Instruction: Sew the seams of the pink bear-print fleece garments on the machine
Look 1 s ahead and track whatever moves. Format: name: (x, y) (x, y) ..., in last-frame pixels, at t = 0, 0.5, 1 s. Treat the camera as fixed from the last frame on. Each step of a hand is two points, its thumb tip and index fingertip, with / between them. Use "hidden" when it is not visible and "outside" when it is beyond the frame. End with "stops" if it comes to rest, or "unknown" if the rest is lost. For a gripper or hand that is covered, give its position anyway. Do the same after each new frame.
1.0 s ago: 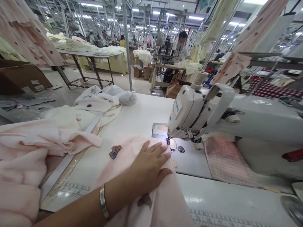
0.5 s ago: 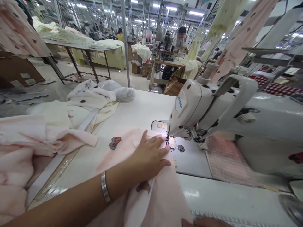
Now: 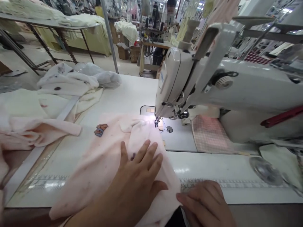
pink bear-print fleece garment: (111, 164) (107, 158) (105, 168)
left hand: (166, 179)/(163, 157) (156, 170)/(157, 147) (145, 147)/(148, 126)
right hand: (187, 198)/(181, 198) (184, 188)/(178, 186) (167, 162)/(160, 161)

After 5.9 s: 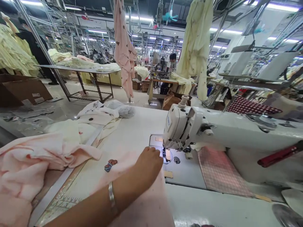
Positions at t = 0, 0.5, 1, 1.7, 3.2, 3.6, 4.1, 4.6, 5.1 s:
pink bear-print fleece garment: (116, 173) (120, 175) (125, 192) (123, 181) outside hidden hidden outside (97, 168)
left hand: (161, 166)/(159, 168) (172, 182)/(168, 162) (168, 168)/(160, 170) (171, 222)/(171, 212) (165, 173)/(160, 171) unknown

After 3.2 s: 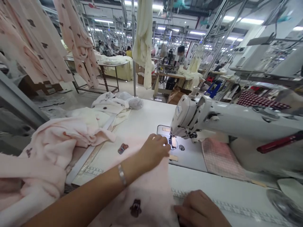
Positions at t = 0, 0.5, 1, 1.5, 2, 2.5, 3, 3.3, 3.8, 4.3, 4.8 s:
pink bear-print fleece garment: (128, 195) (143, 218) hidden (113, 179) (116, 145) (111, 153) (107, 155) (109, 151) (115, 154) (117, 149) (125, 138)
left hand: (172, 153)/(168, 152) (170, 175)/(170, 167) unknown
right hand: (190, 202)/(178, 194) (209, 165)/(211, 165) (166, 220)/(173, 196) unknown

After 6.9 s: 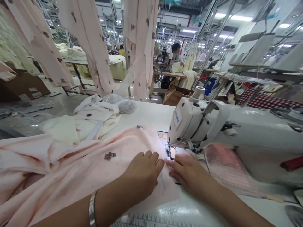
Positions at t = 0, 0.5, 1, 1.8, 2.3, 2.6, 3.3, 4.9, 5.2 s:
pink bear-print fleece garment: (97, 170) (86, 160) (102, 178) (111, 175) (113, 175) (116, 173) (113, 173) hidden (123, 187)
left hand: (151, 177)/(158, 173) (136, 152)/(140, 150) (154, 190)/(166, 190) (161, 180)/(166, 183) (161, 179)/(166, 183) (161, 181)/(167, 185) (170, 184)/(171, 188) unknown
right hand: (175, 174)/(168, 169) (177, 175)/(169, 169) (179, 184)/(179, 189) (183, 183)/(179, 185) (184, 182)/(180, 183) (174, 184)/(174, 186) (187, 170)/(188, 176) (181, 157)/(184, 157) (179, 165)/(183, 170)

